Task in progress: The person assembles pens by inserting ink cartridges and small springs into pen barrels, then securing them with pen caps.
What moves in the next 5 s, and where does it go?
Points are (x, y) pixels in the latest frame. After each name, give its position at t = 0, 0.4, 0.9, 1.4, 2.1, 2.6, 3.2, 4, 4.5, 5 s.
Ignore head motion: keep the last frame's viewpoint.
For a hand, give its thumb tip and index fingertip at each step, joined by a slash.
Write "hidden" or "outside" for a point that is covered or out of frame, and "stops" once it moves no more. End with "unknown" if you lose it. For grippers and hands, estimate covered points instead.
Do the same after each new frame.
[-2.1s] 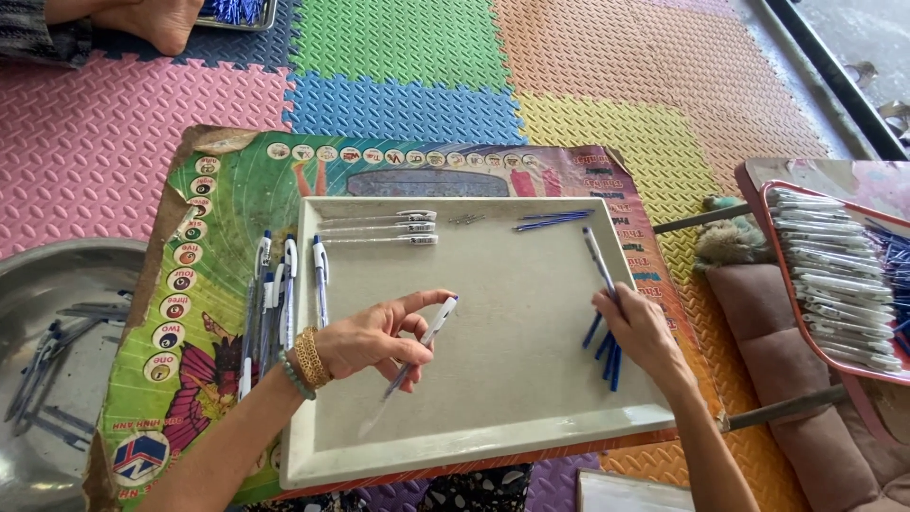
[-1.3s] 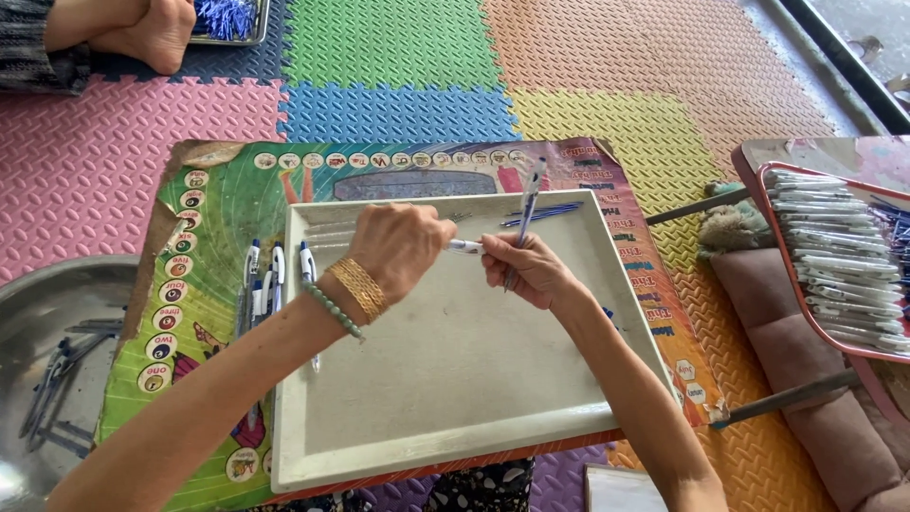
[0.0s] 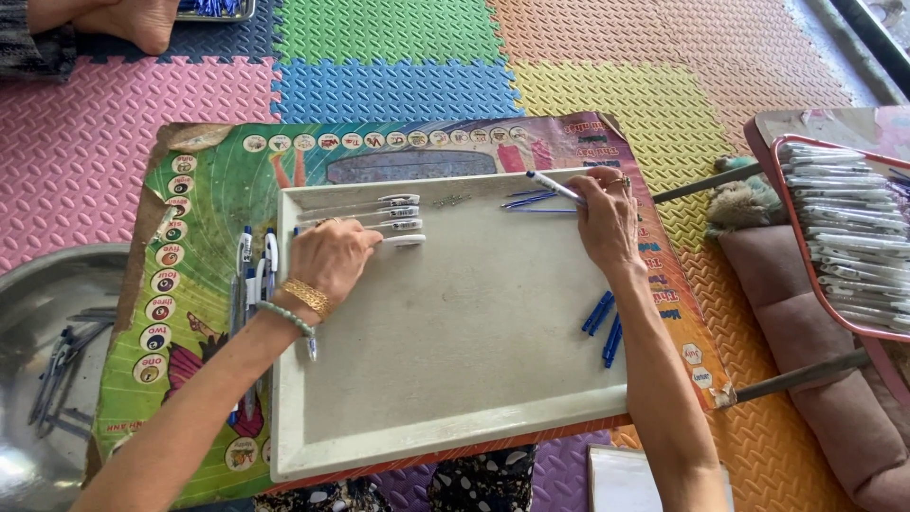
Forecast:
white and blue retractable pen: (563, 192) (524, 218) (505, 229) (420, 271) (484, 238) (478, 259) (470, 278) (456, 207) (588, 230) (563, 188)
clear pen barrel with white clip: (309, 299) (309, 299) (309, 299) (289, 290) (318, 281) (364, 293) (368, 296) (393, 320) (386, 332) (456, 227)
blue plastic pen plunger: hidden hidden hidden hidden hidden hidden hidden (407, 265) (552, 287) (573, 295)
thin blue ink refill: (545, 210) (527, 223) (532, 218) stops
left hand: (366, 255)/(375, 250) (340, 240)/(355, 219) (314, 270)/(307, 248) (305, 279)/(313, 264) (338, 283)/(343, 247) (393, 295)/(392, 255) (399, 292)/(391, 266) (412, 321)/(421, 279) (402, 338)/(421, 286) (474, 230)/(472, 236)
right hand: (580, 198)/(570, 183) (548, 220)/(535, 206) (524, 228)/(513, 217) (437, 255)/(416, 245) (430, 230)/(417, 260) (394, 272)/(404, 268) (395, 277)/(401, 274) (430, 241)/(425, 261) (568, 243)/(572, 257) (550, 216)/(530, 220)

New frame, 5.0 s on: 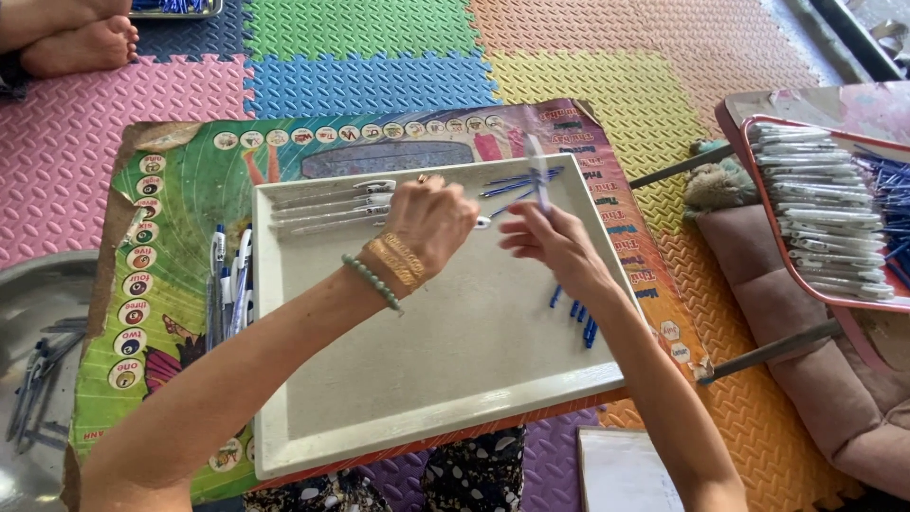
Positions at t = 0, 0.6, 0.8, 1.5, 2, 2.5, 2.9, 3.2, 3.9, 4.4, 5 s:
white and blue retractable pen: (539, 174) (491, 177) (507, 161) (460, 204) (490, 193) (526, 183) (530, 184) (518, 194) (502, 182) (512, 181) (505, 190)
clear pen barrel with white clip: (434, 216) (437, 185) (415, 206) (390, 192) (356, 203) (396, 182) (410, 177) (395, 182) (414, 168) (415, 197) (385, 219)
left hand: (453, 219)/(452, 225) (457, 207)/(453, 210) (424, 228)/(421, 229) (397, 203)/(410, 206) (368, 202)/(365, 209) (415, 191)/(412, 197) (418, 200)/(417, 206) (407, 194)/(400, 197) (413, 195)/(410, 199) (432, 207)/(431, 218) (393, 229)/(408, 220)
right hand: (528, 201)/(509, 207) (483, 190)/(465, 197) (497, 177)/(481, 183) (455, 233)/(455, 224) (511, 206)/(510, 196) (544, 199)/(535, 190) (554, 203)/(541, 188) (540, 211)/(526, 204) (524, 202)/(505, 171) (527, 194)/(509, 168) (518, 200)/(501, 186)

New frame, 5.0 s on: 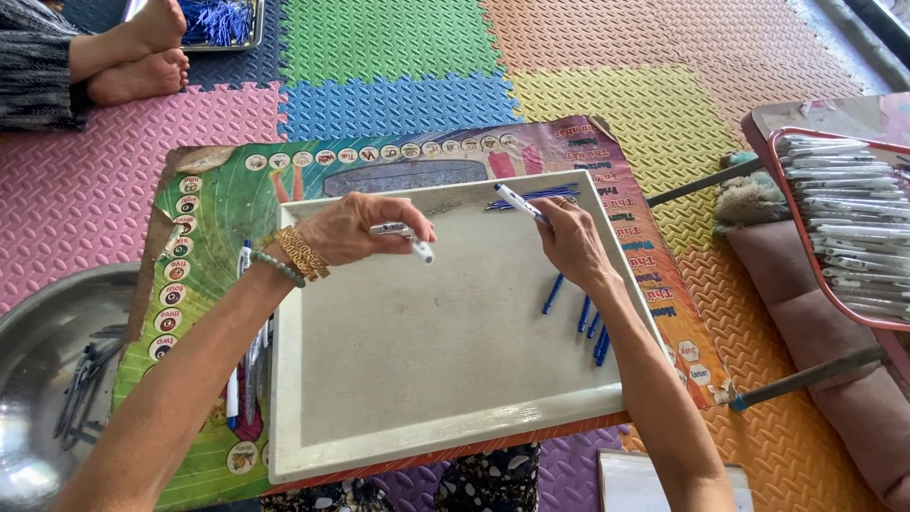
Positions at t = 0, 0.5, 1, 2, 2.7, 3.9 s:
white and blue retractable pen: (528, 209) (539, 279) (558, 286) (422, 190) (452, 225) (455, 255)
clear pen barrel with white clip: (408, 239) (357, 255) (351, 248) (356, 274) stops
clear pen barrel with white clip: hidden hidden hidden (253, 304) (247, 311) (351, 270)
left hand: (416, 249)/(430, 239) (364, 262)/(376, 257) (365, 255)/(370, 240) (260, 266)/(245, 236) (253, 307)/(238, 284) (298, 273)/(293, 262)
right hand: (541, 219)/(524, 205) (561, 282)/(537, 275) (576, 293)/(550, 281) (416, 221)/(409, 197) (430, 248)/(422, 228) (427, 290)/(403, 271)

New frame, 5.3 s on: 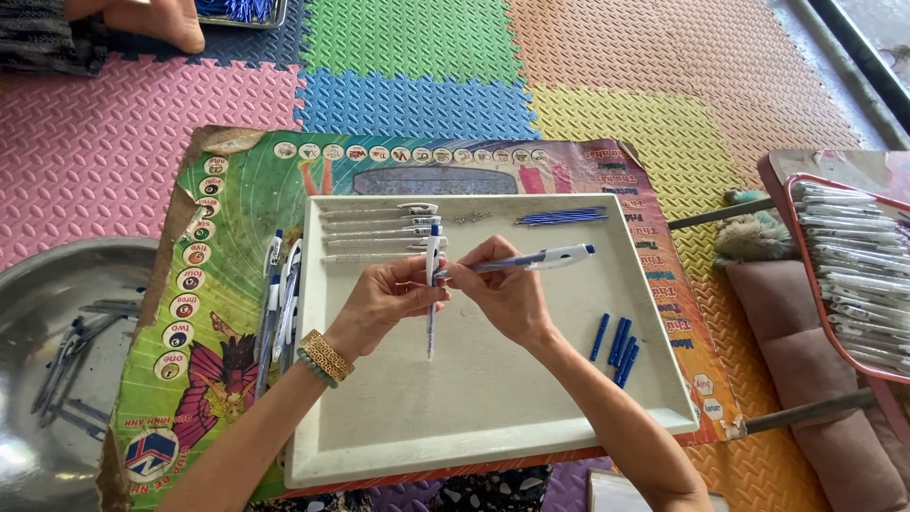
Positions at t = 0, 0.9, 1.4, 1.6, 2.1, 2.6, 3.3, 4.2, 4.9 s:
white and blue retractable pen: (523, 260) (497, 216) (589, 173) (618, 221) (557, 241) (595, 178) (536, 220) (555, 212) (506, 227)
clear pen barrel with white clip: (432, 289) (432, 316) (439, 332) (428, 347) (445, 317) (427, 218) (427, 197) (378, 237) (378, 237)
blue plastic pen plunger: (434, 229) (463, 257) (536, 220) (588, 272) hidden hidden hidden (595, 314) (595, 314)
thin blue ink refill: hidden hidden (475, 269) (476, 270) (495, 264) (524, 206) (515, 220) (551, 234) hidden
left hand: (442, 293)/(446, 260) (446, 316)/(455, 267) (450, 341)/(467, 276) (447, 340)/(467, 277) (460, 326)/(481, 266) (436, 221)/(449, 215) (446, 213)/(444, 213) (405, 279)/(420, 264) (273, 255)/(261, 234)
right hand: (452, 270)/(461, 266) (464, 247)/(454, 250) (566, 186)/(556, 200) (595, 234)/(597, 257) (528, 249)/(532, 283) (569, 184)/(556, 197) (536, 218)/(528, 206) (555, 228)/(560, 245) (487, 242)/(487, 247)

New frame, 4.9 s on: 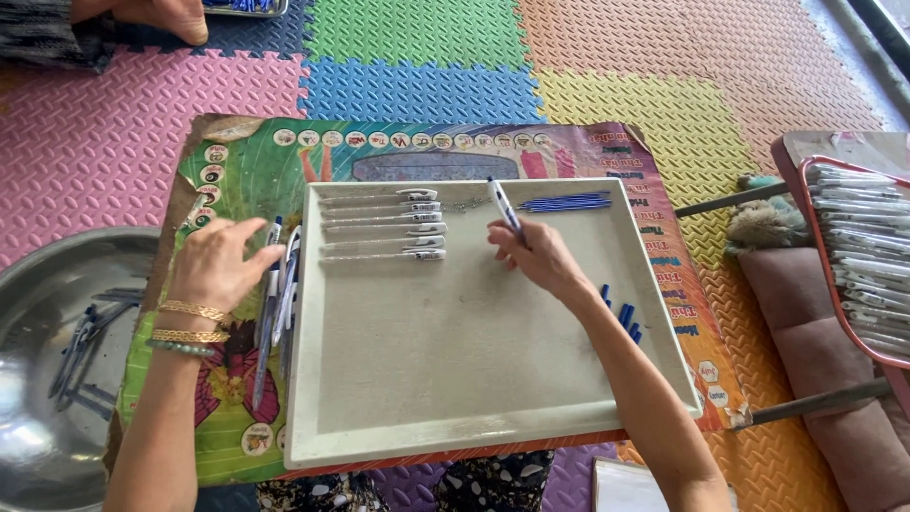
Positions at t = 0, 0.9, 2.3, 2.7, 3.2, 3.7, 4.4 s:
white and blue retractable pen: (509, 218) (518, 222) (425, 279) (511, 240) (511, 248) (493, 261) (492, 198)
clear pen barrel with white clip: (272, 277) (269, 262) (398, 267) (410, 282) (415, 285) (413, 288) (420, 307)
blue plastic pen plunger: hidden hidden (380, 202) (398, 213) (414, 222) (415, 223) (452, 252)
left hand: (274, 248)/(263, 227) (280, 272)/(270, 248) (408, 259)/(410, 226) (415, 274)/(424, 240) (427, 288)/(428, 250) (428, 284)/(425, 254) (435, 307)/(445, 266)
right hand: (489, 233)/(490, 238) (493, 220)/(479, 240) (404, 295)/(424, 309) (439, 266)/(442, 246) (429, 266)/(437, 259) (424, 272)/(434, 264) (458, 241)/(445, 239)

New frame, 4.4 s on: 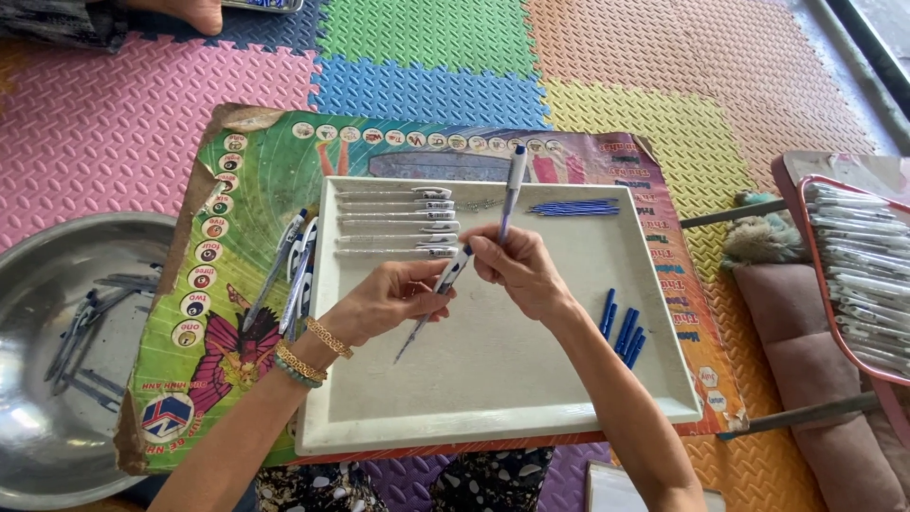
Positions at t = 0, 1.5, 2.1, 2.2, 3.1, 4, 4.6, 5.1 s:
white and blue retractable pen: (510, 199) (476, 246) (641, 244) (653, 249) (670, 265) (552, 186) (548, 187) (538, 189)
clear pen barrel with white clip: (434, 303) (427, 314) (423, 308) (429, 306) (511, 240) (472, 182) (391, 256) (396, 251)
blue plastic pen plunger: (468, 250) hidden (605, 291) (617, 297) (630, 318) (630, 318) (630, 318) hidden
thin blue ink refill: hidden hidden (546, 315) (553, 319) (568, 245) (551, 234) (553, 222) hidden
left hand: (449, 303)/(458, 264) (441, 315)/(462, 271) (432, 314)/(453, 286) (439, 312)/(457, 285) (529, 253)/(530, 249) (485, 206)/(487, 208) (408, 278)/(420, 262) (288, 258)/(285, 240)
right hand: (475, 239)/(461, 237) (465, 259)/(492, 289) (626, 261)/(631, 301) (637, 266)/(641, 308) (659, 282)/(667, 312) (550, 201)/(563, 228) (546, 204)/(562, 223) (536, 206)/(552, 229)

